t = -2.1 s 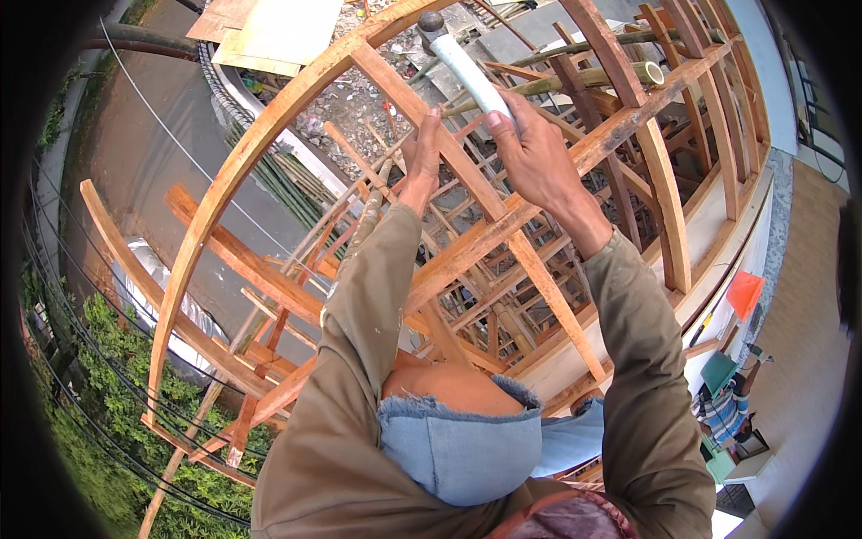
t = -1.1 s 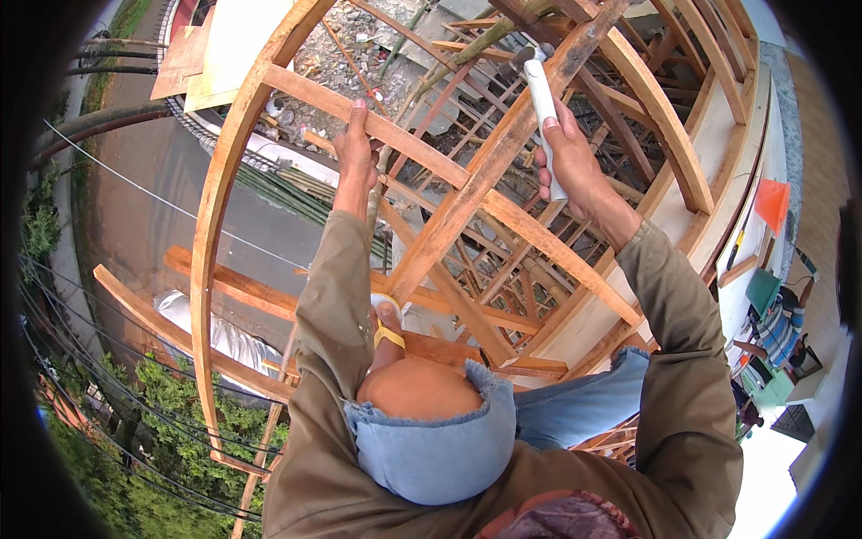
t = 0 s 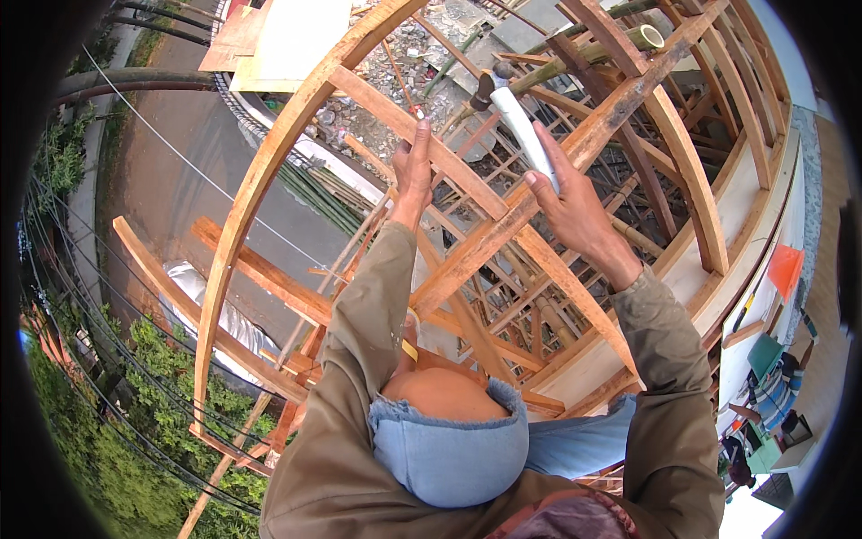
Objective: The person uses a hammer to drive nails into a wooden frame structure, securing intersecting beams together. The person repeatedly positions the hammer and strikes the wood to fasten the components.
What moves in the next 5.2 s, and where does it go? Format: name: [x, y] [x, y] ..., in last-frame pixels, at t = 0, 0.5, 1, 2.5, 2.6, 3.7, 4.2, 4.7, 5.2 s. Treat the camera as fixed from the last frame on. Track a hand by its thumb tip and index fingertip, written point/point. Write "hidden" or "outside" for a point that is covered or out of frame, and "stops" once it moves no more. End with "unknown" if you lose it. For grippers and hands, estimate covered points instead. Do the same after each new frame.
claw hammer with white handle: [519, 127] [354, 95] [347, 72] [490, 205] [493, 205] [443, 62] outside [277, 16] [275, 22]
bunch of metal nails: hidden hidden hidden [466, 246] [469, 247] [303, 49] [313, 49] [320, 50] [319, 51]
left hand: [423, 123]/[430, 137] [451, 128]/[440, 129] [452, 128]/[440, 126] [466, 229]/[471, 215] [466, 233]/[476, 222] [302, 44]/[305, 49] [312, 46]/[319, 52] [313, 44]/[322, 51] [317, 44]/[327, 52]
right hand: [530, 167]/[536, 116] [396, 130]/[378, 87] [381, 112]/[370, 70] [483, 259]/[485, 240] [485, 258]/[487, 238] [467, 117]/[481, 117] [335, 15]/outside [308, 11]/outside [296, 5]/outside

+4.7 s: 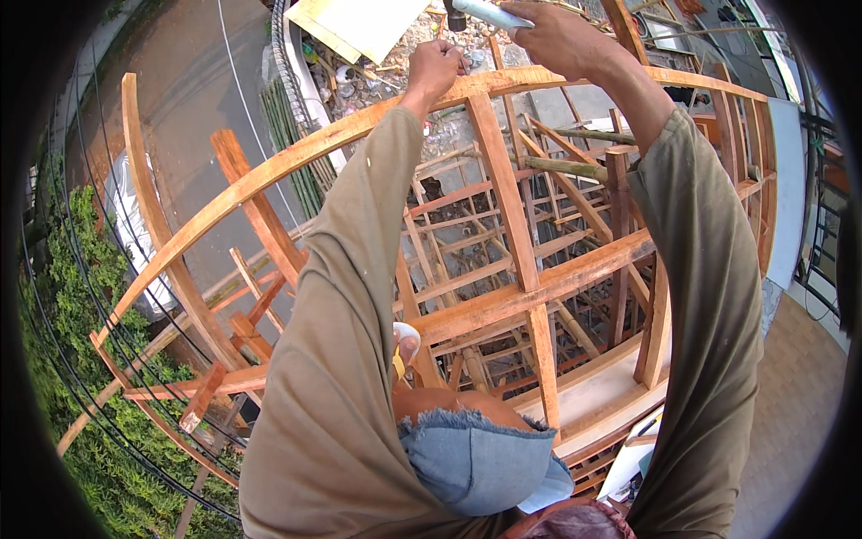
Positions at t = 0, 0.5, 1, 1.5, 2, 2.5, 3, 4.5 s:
claw hammer with white handle: [486, 13] [470, 11] [477, 15] [484, 19] outside outside [470, 8] [494, 19]
left hand: [461, 48]/[460, 58] [465, 50]/[465, 63] [465, 53]/[465, 64] [460, 49]/[449, 56] [411, 127]/[383, 114] [411, 125]/[386, 118] stops
right hand: [523, 40]/[510, 14] [505, 18]/[508, 19] [497, 10]/[498, 8] [518, 56]/[506, 32] [496, 20]/[495, 3] outside [500, 2]/outside [515, 15]/outside

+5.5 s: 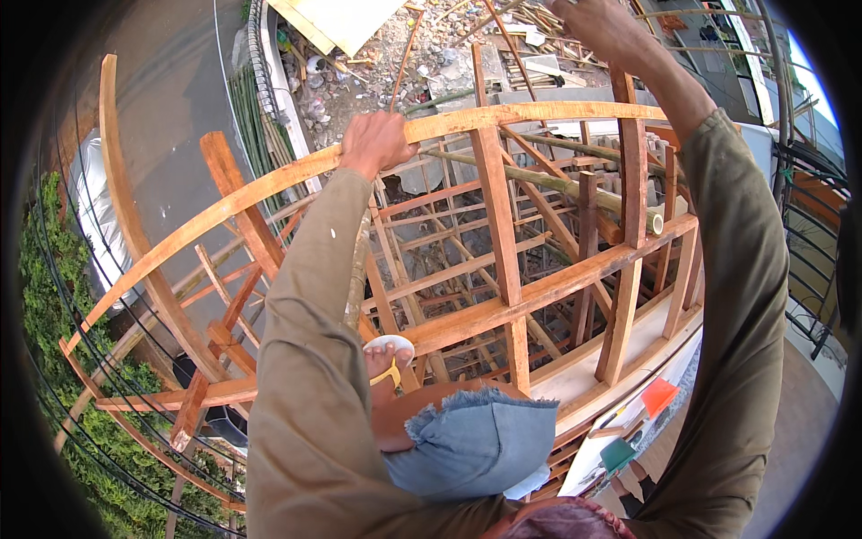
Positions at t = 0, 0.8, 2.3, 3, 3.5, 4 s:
claw hammer with white handle: hidden hidden [489, 46] [516, 49] [497, 80] outside
right hand: outside outside [526, 65]/[516, 43] [540, 83]/[537, 65] [522, 76]/[514, 47] [530, 24]/outside

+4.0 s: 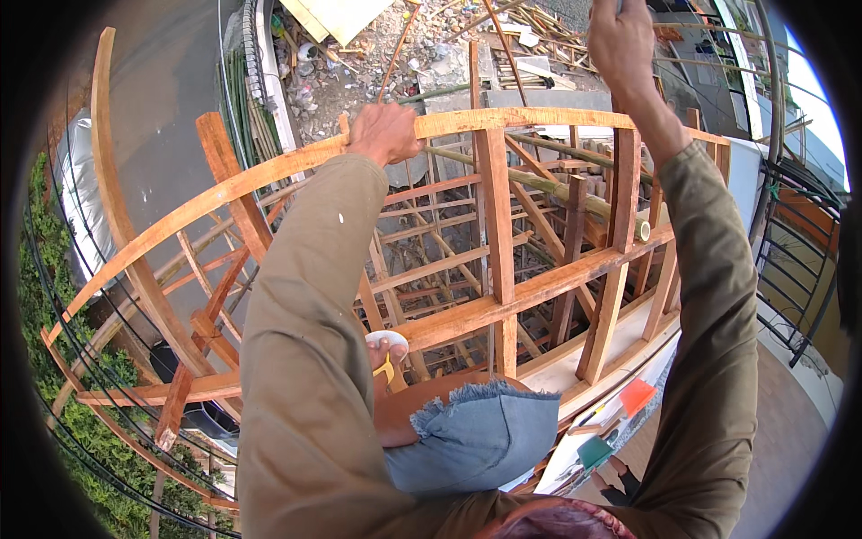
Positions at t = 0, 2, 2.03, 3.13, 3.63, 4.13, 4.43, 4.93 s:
claw hammer with white handle: [620, 5] [529, 18] outside [562, 101] [492, 306] [478, 363] [473, 402] [505, 389]
left hand: [418, 142]/[401, 128] [419, 148]/[398, 137] [421, 150]/[398, 138] [416, 140]/[391, 127] [410, 133]/[400, 101] [523, 296]/[521, 284] [532, 296]/[526, 291] [509, 294]/[503, 289]
right hand: [554, 34]/[551, 9] [558, 32]/[554, 24] [565, 9]/[560, 2] [558, 166]/[580, 126] [485, 341]/[501, 318] [472, 392]/[466, 383] [468, 427]/[466, 414] [499, 414]/[493, 401]

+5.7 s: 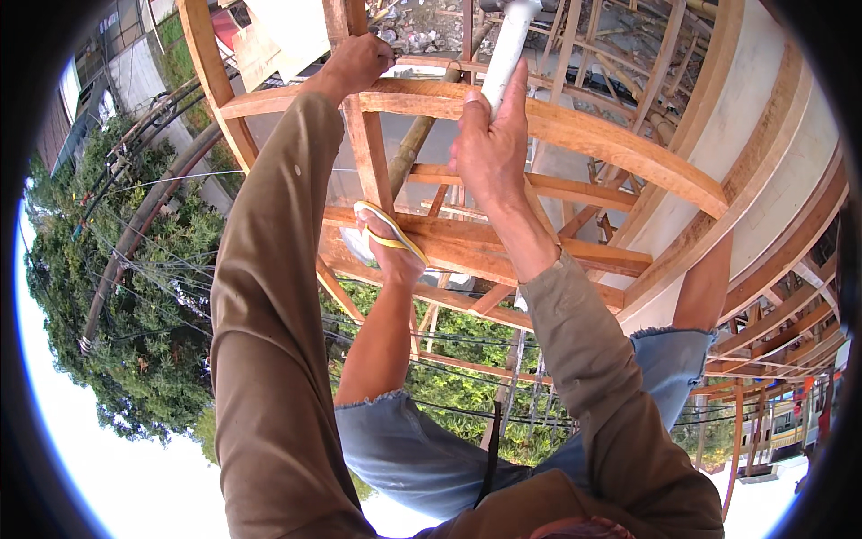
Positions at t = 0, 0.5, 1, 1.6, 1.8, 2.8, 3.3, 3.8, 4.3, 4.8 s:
claw hammer with white handle: [505, 54] [446, 70] [599, 9] [472, 46] [701, 35] [467, 65] [415, 81] [659, 27] [430, 75] [473, 72]
bunch of metal nails: [395, 55] [394, 59] [375, 30] hidden hidden hidden hidden hidden hidden hidden
left hand: [389, 60]/[391, 60] [388, 61]/[387, 64] [374, 34]/[372, 33] [359, 10]/[337, 25] [359, 11]/[336, 28] [362, 14]/[337, 31] [361, 17]/[339, 26] [362, 18]/[341, 24] [359, 19]/[339, 25] [361, 12]/[337, 31]
right hand: [467, 100]/[513, 71] [440, 110]/[464, 83] [574, 40]/[615, 22] [466, 83]/[490, 58] [619, 27]/[605, 23] [437, 112]/[444, 115] [438, 86]/[442, 101] [646, 43]/[608, 38] [441, 98]/[430, 122] [454, 110]/[441, 126]

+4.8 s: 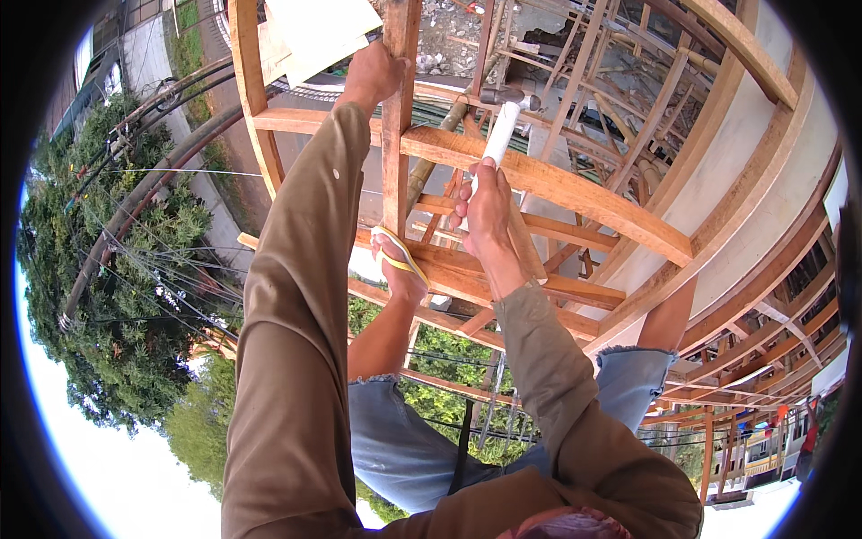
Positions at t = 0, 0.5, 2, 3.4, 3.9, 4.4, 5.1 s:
claw hammer with white handle: [500, 136] [461, 151] [495, 145] [452, 151] [478, 138] [444, 153] [649, 165]
right hand: [481, 167]/[467, 177] [458, 170]/[445, 187] [457, 182]/[452, 194] [445, 179]/[440, 193] [451, 177]/[447, 188] [496, 182]/[481, 188] [504, 171]/[490, 179]

